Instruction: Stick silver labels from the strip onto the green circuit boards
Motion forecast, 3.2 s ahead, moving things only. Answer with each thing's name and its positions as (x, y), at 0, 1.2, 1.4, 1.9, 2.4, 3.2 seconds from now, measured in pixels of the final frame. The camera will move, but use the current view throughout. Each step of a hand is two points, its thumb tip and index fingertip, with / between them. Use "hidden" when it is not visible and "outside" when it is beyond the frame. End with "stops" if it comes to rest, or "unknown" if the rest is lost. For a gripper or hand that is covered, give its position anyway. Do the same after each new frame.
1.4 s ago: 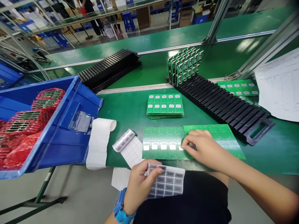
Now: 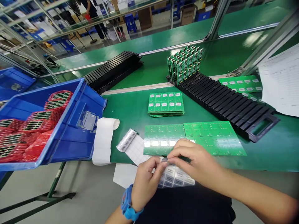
sheet of silver labels: (173, 175) (167, 168) (165, 169) (168, 172) (167, 171) (166, 169)
left hand: (164, 163)/(162, 169) (163, 161)/(162, 167) (163, 163)/(157, 170) (164, 168)/(164, 162) (161, 160)/(164, 161) (156, 155)/(156, 155)
right hand: (170, 159)/(169, 162) (214, 139)/(208, 135) (214, 142)/(210, 140) (173, 166)/(173, 165) (174, 163)/(172, 160) (223, 140)/(227, 145)

